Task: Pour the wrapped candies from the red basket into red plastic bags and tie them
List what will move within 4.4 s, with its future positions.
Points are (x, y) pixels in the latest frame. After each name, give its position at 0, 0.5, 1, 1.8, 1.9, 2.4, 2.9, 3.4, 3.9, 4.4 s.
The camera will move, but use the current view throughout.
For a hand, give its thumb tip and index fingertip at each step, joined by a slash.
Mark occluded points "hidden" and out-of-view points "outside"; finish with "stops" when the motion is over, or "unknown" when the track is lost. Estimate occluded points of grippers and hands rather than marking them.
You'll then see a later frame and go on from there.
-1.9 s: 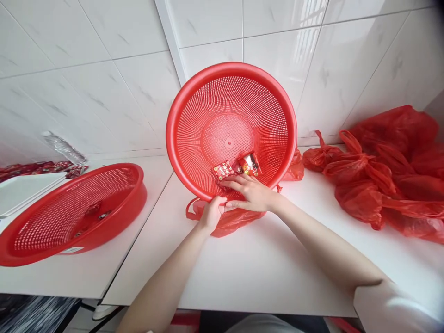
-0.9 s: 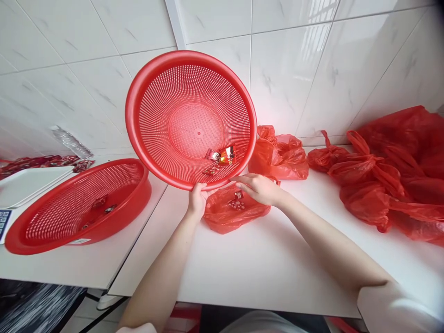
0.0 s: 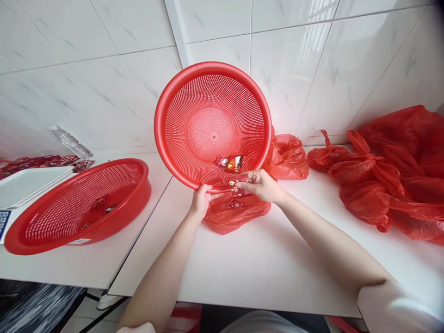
red perforated basket: (213, 128) (204, 125) (204, 125) (222, 130) (215, 129) (192, 131) (222, 128) (215, 129) (203, 125) (247, 104)
red and white patterned candy: (236, 183) (241, 191) (241, 191) hidden hidden hidden hidden hidden hidden hidden
red and orange snack packet: (235, 164) (235, 164) (235, 164) (245, 179) (249, 172) (244, 187) (241, 197) (238, 203) stops
small dark red candy: (222, 162) (222, 162) (222, 162) (222, 162) (222, 162) (222, 162) (222, 162) (237, 183) (229, 196) (229, 196)
left hand: (213, 185)/(217, 182) (207, 183)/(212, 178) (208, 184)/(211, 180) (215, 187)/(218, 184) (212, 185)/(214, 183) (201, 181)/(201, 180) (214, 187)/(216, 185) (209, 185)/(209, 184) (203, 180)/(207, 177) (144, 196)/(127, 197)
right hand: (236, 186)/(237, 191) (234, 180)/(235, 176) (242, 181)/(244, 174) (244, 183)/(240, 183) (243, 178)/(244, 182) (240, 181)/(244, 189) (239, 181)/(237, 171) (244, 181)/(237, 183) (244, 179)/(244, 163) (269, 152)/(282, 140)

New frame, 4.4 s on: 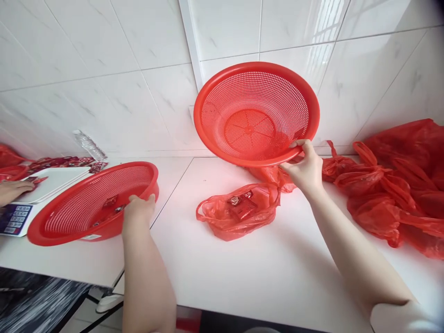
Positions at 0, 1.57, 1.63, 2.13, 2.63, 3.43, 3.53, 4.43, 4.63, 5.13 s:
red perforated basket: (256, 116) (31, 265) (36, 262) (92, 209) (96, 202) stops
red perforated basket: (96, 203) (204, 166) (205, 166) (204, 161) stops
red plastic bag: (239, 211) (239, 211) (239, 211) (239, 211) (239, 211) (236, 191) (239, 185) (240, 200) stops
left hand: (155, 197)/(139, 197) (203, 188)/(182, 176) (204, 189)/(184, 177) (203, 190)/(184, 178) (188, 192)/(181, 171) (187, 168)/(192, 165) (184, 155)/(190, 142) (235, 158)/(241, 162) (229, 157)/(243, 162) (229, 156)/(244, 165)
right hand: (276, 159)/(289, 149) (139, 255)/(144, 229) (134, 251)/(141, 228) (128, 226)/(133, 206) (197, 208)/(188, 194) (282, 145)/(275, 146) (288, 137)/(282, 131) (249, 166)/(245, 152) (263, 151)/(269, 139) (244, 163)/(244, 153)

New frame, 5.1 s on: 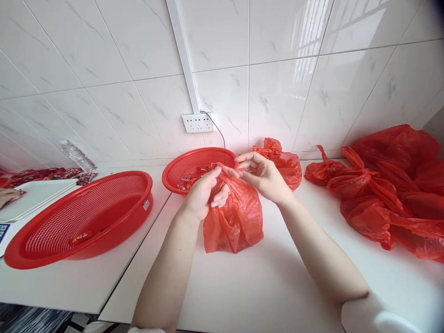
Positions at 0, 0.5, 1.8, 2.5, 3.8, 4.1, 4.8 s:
red plastic bag: (233, 212) (229, 208) (241, 208) (241, 211) (376, 155) (408, 175) (404, 166)
red plastic bag of spare bags: (280, 164) (280, 164) (280, 164) (280, 164) (280, 164) (280, 164) (288, 180)
left hand: (222, 166)/(237, 175) (213, 162)/(233, 161) (238, 189)/(233, 191) (204, 183)/(204, 195) unknown
right hand: (238, 173)/(237, 162) (250, 188)/(245, 186) (249, 164)/(245, 161) (262, 156)/(260, 166) (393, 155)/(386, 135) (400, 168)/(405, 162) (293, 168)/(291, 167)

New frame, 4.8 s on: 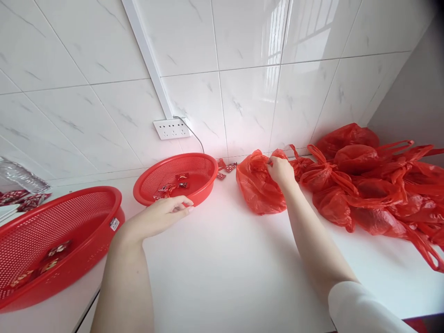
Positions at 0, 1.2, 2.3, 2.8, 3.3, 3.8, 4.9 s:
red plastic bag of spare bags: (262, 182) (220, 222) (266, 171) stops
red plastic bag: hidden (222, 191) (201, 188) (221, 177) (217, 183) (210, 183) (224, 202)
left hand: (192, 208)/(194, 210) (218, 206)/(218, 173) (172, 170)/(177, 169) (189, 183)/(186, 178) (210, 184)/(207, 181) (180, 195)/(181, 201) (216, 225)/(206, 205)
right hand: (270, 169)/(268, 169) (237, 209)/(232, 209) (215, 205)/(210, 169) (241, 160)/(239, 167) (225, 193)/(223, 177) (250, 190)/(229, 191) (244, 211)/(252, 214)

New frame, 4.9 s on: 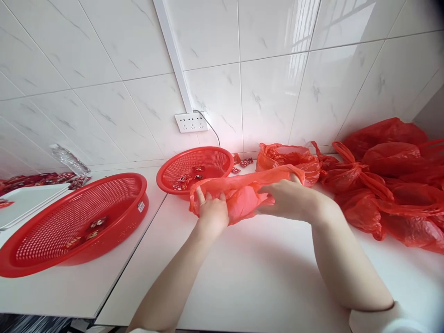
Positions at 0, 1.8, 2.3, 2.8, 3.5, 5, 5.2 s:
red perforated basket: (195, 171) (195, 171) (195, 171) (195, 171) (191, 158) (198, 152) (197, 153)
red plastic bag: (239, 194) (233, 211) (231, 215) (229, 217) (240, 225) stops
red and white patterned candy: hidden (179, 185) (179, 185) (179, 185) (179, 185) (228, 193) (235, 203)
left hand: (229, 215)/(221, 196) (218, 223)/(225, 208) (218, 216)/(224, 206) (194, 185)/(209, 196) (197, 196)/(200, 191) (209, 199)/(213, 195) (208, 199)/(212, 196)

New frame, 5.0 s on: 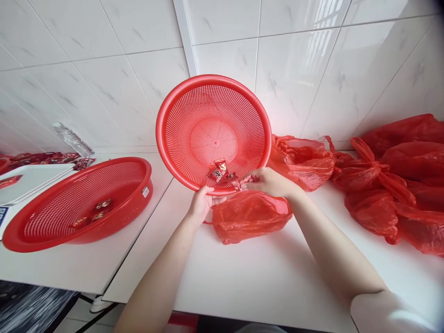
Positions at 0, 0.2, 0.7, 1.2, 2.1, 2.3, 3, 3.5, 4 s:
red perforated basket: (214, 135) (212, 136) (240, 143) (232, 144) (218, 139) (220, 136) (232, 135) (214, 136) (239, 141)
red and white patterned candy: (237, 184) (243, 195) (245, 211) stops
small dark red candy: (217, 174) (217, 174) (234, 181) (241, 171) (273, 217) stops
red and gold candy: (222, 173) (222, 173) (222, 173) (222, 173) (222, 173) (222, 173) (232, 189) (245, 195) hidden
red candy with pale label: (221, 166) (221, 166) (221, 166) (221, 166) (221, 166) (221, 166) (221, 166) (221, 166) (242, 182)
left hand: (215, 188)/(219, 185) (213, 188)/(218, 186) (228, 197)/(232, 191) (223, 193)/(228, 190) (217, 189)/(220, 188) (220, 191)/(224, 187) (224, 193)/(230, 188) (216, 189)/(221, 186) (223, 193)/(227, 190)
right hand: (243, 186)/(239, 187) (252, 192)/(242, 197) (235, 189)/(227, 181) (243, 170)/(243, 174) (254, 196)/(251, 198) (248, 182)/(244, 182) (236, 199)/(227, 192) (242, 202)/(240, 202) (236, 193)/(235, 180)

